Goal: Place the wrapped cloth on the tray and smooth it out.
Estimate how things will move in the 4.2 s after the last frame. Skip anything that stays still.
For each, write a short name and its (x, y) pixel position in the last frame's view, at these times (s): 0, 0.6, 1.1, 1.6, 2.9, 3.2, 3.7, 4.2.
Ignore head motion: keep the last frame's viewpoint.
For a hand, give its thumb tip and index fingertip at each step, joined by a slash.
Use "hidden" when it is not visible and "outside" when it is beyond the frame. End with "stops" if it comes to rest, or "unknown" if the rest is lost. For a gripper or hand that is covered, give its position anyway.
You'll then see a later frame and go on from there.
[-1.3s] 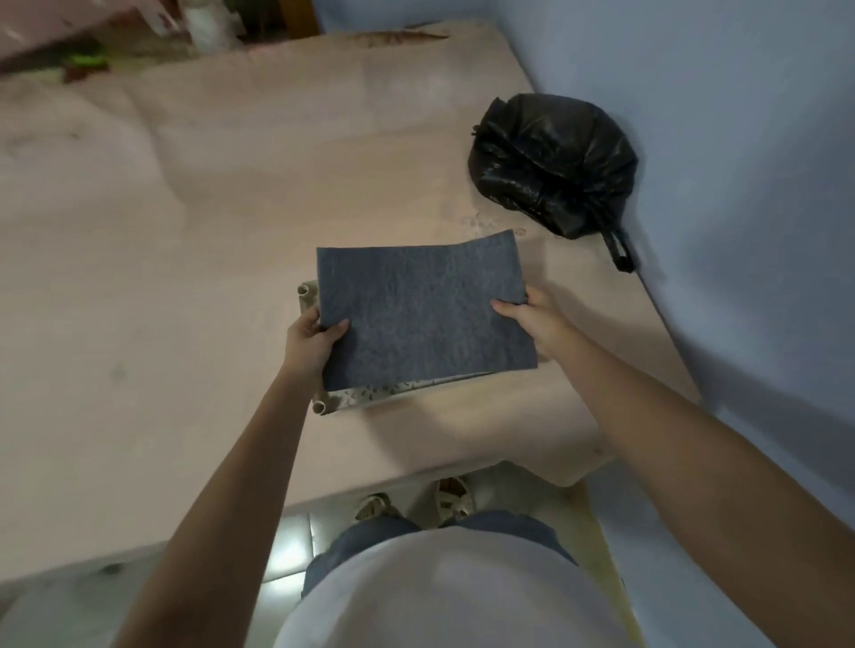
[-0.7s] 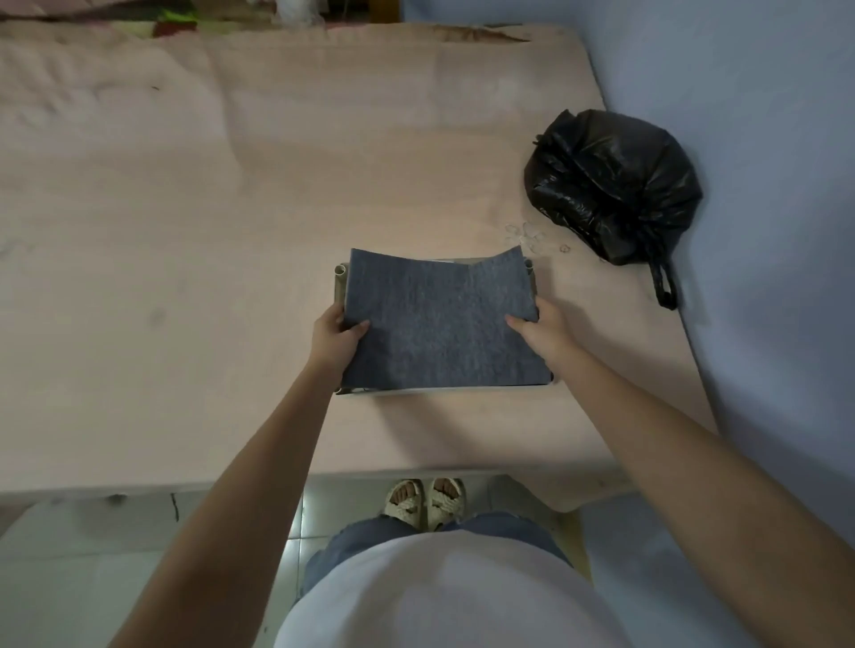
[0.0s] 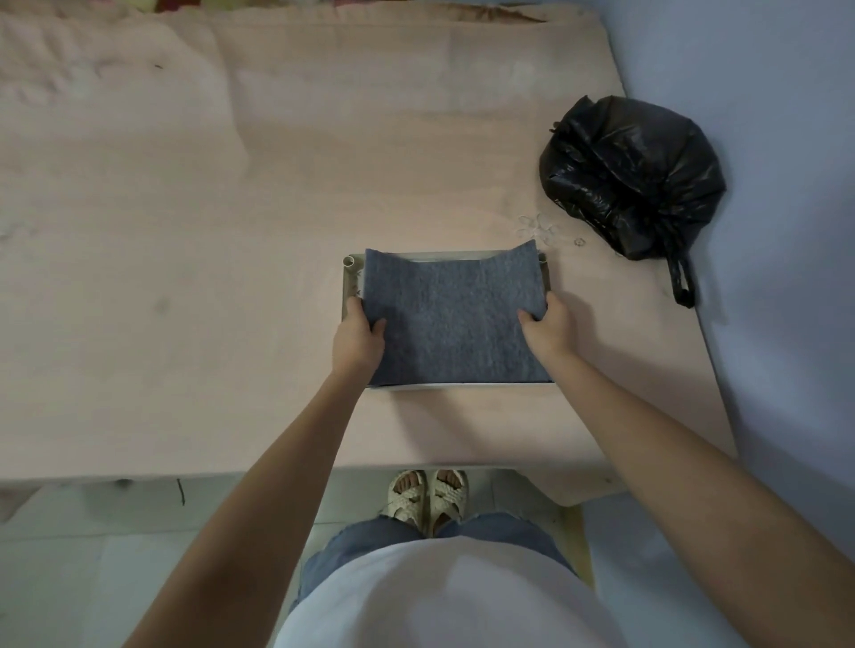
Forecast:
left hand: (379, 320)/(364, 308) (449, 321)/(440, 284) (442, 314)/(430, 279) (408, 299)/(380, 267) (407, 315)/(379, 282) (396, 315)/(368, 281) (357, 336)/(332, 304) (354, 336)/(341, 303)
right hand: (524, 311)/(530, 308) (453, 307)/(461, 272) (469, 295)/(482, 262) (497, 293)/(511, 263) (483, 322)/(502, 284) (501, 316)/(515, 280) (524, 332)/(550, 301) (522, 335)/(550, 302)

